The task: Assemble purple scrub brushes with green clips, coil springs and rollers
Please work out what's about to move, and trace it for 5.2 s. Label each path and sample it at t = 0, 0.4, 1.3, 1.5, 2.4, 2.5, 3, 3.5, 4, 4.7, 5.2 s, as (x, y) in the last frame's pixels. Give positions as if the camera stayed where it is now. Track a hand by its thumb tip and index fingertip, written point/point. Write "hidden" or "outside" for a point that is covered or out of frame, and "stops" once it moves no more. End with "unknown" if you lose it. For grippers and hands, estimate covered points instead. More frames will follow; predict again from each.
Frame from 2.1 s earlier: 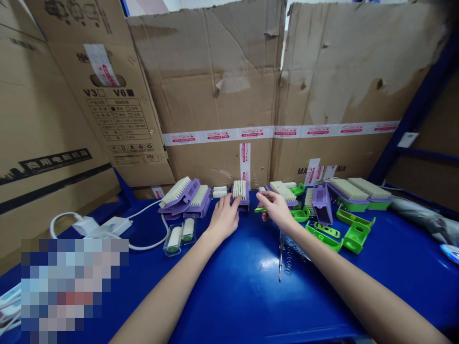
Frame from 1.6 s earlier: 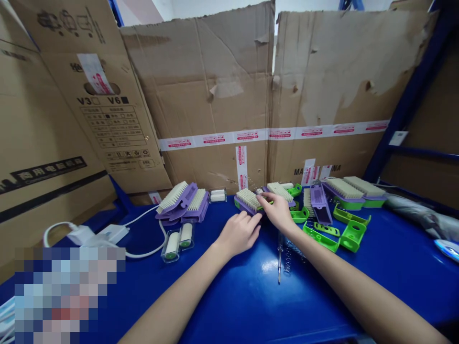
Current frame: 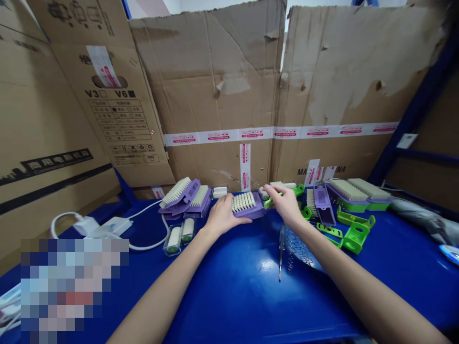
purple scrub brush with green base: (247, 204) (242, 200) (249, 204) (246, 203) (248, 204) (250, 204) (241, 198) (247, 199) (241, 197) (243, 201) (243, 205)
flat green clip with spring: (268, 203) (286, 202) (266, 200) (263, 201) (257, 187) (257, 185) hidden hidden hidden (247, 197) (246, 203)
left hand: (250, 222)/(236, 201) (241, 210)/(231, 191) (251, 216)/(242, 196) (249, 214)/(238, 195) (252, 216)/(237, 195) (258, 218)/(239, 196) (254, 212)/(232, 196) (253, 214)/(239, 198) (234, 195)/(241, 197) (249, 214)/(236, 193) (247, 213)/(234, 190)
right hand: (265, 186)/(262, 192) (280, 181)/(278, 193) (265, 188)/(265, 184) (262, 191)/(259, 191) (260, 192)/(260, 193) (261, 191)/(259, 191) (256, 199)/(255, 183) (260, 198)/(256, 185) (258, 198)/(252, 187) (259, 199)/(252, 188) (256, 202)/(250, 191)

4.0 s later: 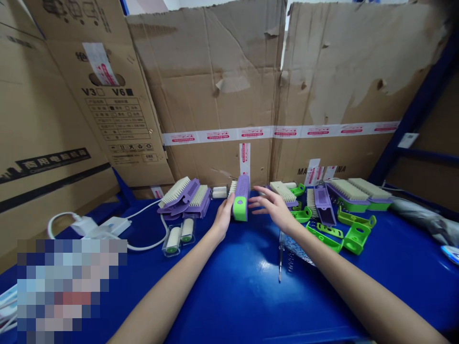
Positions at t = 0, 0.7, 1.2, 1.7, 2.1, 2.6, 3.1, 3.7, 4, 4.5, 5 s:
purple scrub brush with green base: (240, 197) (243, 201) (242, 204) (242, 207) (240, 203) (239, 203) (238, 203) (237, 197) (245, 198) (248, 202) (248, 202)
flat green clip with spring: hidden (246, 197) (246, 203) (247, 206) (246, 201) (246, 200) (245, 198) (240, 189) (248, 186) hidden hidden
white roller with green ends: (187, 229) (187, 229) (187, 229) (187, 229) (187, 229) (187, 229) (187, 229) (187, 229) (187, 229) (187, 229) (201, 220)
clear plastic roller cover: (187, 233) (187, 233) (187, 233) (187, 233) (187, 233) (187, 233) (187, 233) (187, 233) (187, 233) (187, 233) (201, 224)
left hand: (233, 194)/(240, 196) (248, 214)/(235, 193) (246, 213)/(234, 190) (243, 212)/(234, 192) (242, 210)/(230, 189) (240, 208)/(232, 189) (239, 208)/(230, 188) (240, 209)/(225, 190) (253, 215)/(233, 195) (214, 207)/(209, 206) (203, 217)/(207, 210)
right hand: (257, 197)/(252, 186) (258, 199)/(251, 188) (256, 201)/(250, 191) (255, 204)/(248, 192) (257, 205)/(253, 200) (250, 209)/(245, 202) (253, 211)/(245, 205) (248, 210)/(246, 191) (258, 198)/(255, 182) (259, 195)/(260, 177) (259, 194)/(259, 178)

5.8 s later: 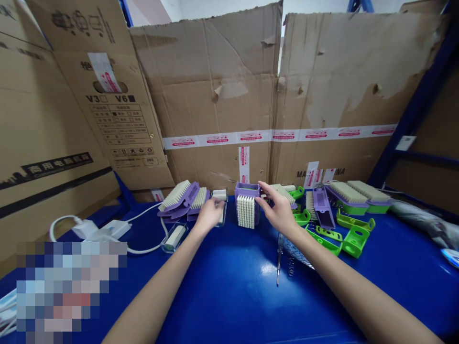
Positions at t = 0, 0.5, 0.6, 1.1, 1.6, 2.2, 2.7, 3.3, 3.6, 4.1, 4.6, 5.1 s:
white roller with green ends: (220, 209) (212, 200) (213, 199) (215, 209) (215, 204) (215, 198) (227, 177) (238, 186) (243, 181) stops
clear plastic roller cover: (221, 214) (215, 199) (217, 199) (221, 206) (219, 212) (217, 220) stops
left hand: (223, 203)/(224, 204) (208, 185)/(216, 191) (214, 186)/(214, 191) (218, 190)/(223, 196) (228, 200)/(219, 204) (222, 194)/(216, 197) (234, 173)/(228, 167) (247, 189)/(245, 171) (246, 196)/(239, 176) (244, 195)/(234, 179) (246, 195)/(236, 179) (249, 194)/(243, 180)
right hand: (258, 197)/(257, 182) (258, 197)/(257, 182) (258, 197)/(257, 182) (258, 197)/(257, 181) (258, 198)/(257, 182) (255, 203)/(253, 183) (255, 202)/(253, 183) (247, 187)/(244, 179) (249, 183)/(248, 176) stops

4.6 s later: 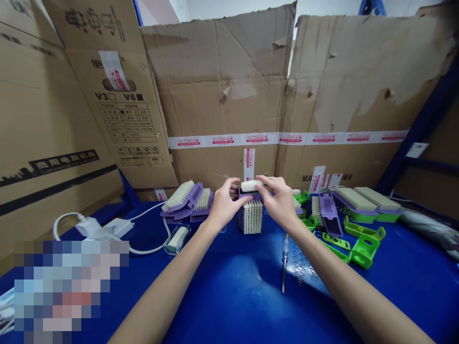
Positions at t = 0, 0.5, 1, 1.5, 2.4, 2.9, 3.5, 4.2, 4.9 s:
clear plastic roller cover: (222, 229) (222, 229) (222, 229) (222, 229) (222, 229) (222, 229) (221, 221) (250, 175) (250, 188)
left hand: (252, 198)/(242, 182) (255, 197)/(249, 182) (253, 190)/(251, 186) (252, 190)/(256, 182) (252, 192)/(257, 182) (229, 172)/(225, 185) (231, 216)/(231, 202) (243, 181)/(240, 168) (244, 189)/(249, 182)
right hand: (259, 185)/(254, 178) (257, 185)/(253, 180) (254, 191)/(253, 178) (255, 193)/(253, 181) (256, 194)/(257, 181) (255, 194)/(256, 180) (257, 195)/(258, 181) (255, 195)/(258, 177) (255, 198)/(257, 176)

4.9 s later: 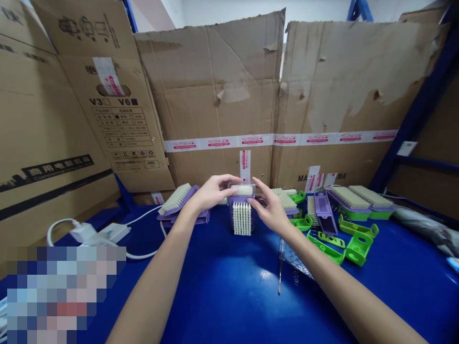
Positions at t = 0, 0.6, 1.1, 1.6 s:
purple scrub brush with green base: (242, 214) (241, 214) (241, 210) (230, 211)
white roller with green ends: (242, 190) (242, 190) (235, 185) (227, 187)
clear plastic roller cover: (242, 189) (242, 190) (234, 185) (226, 186)
left hand: (239, 190)/(244, 183) (239, 190)/(243, 186) (245, 190)/(239, 177) (236, 196)/(234, 178)
right hand: (250, 199)/(252, 178) (252, 203)/(248, 181) (239, 218)/(256, 182) (237, 220)/(241, 192)

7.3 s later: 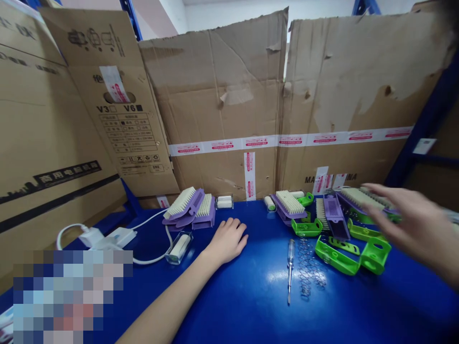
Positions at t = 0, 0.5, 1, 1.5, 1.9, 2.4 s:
left hand: (246, 236)/(245, 231) (240, 236)/(242, 233) (242, 213)/(241, 210) (240, 216)/(243, 214) stops
right hand: (342, 214)/(337, 194) (245, 235)/(248, 234) (254, 226)/(253, 225) (255, 226)/(254, 223) (281, 205)/(282, 202) (283, 204)/(291, 200)

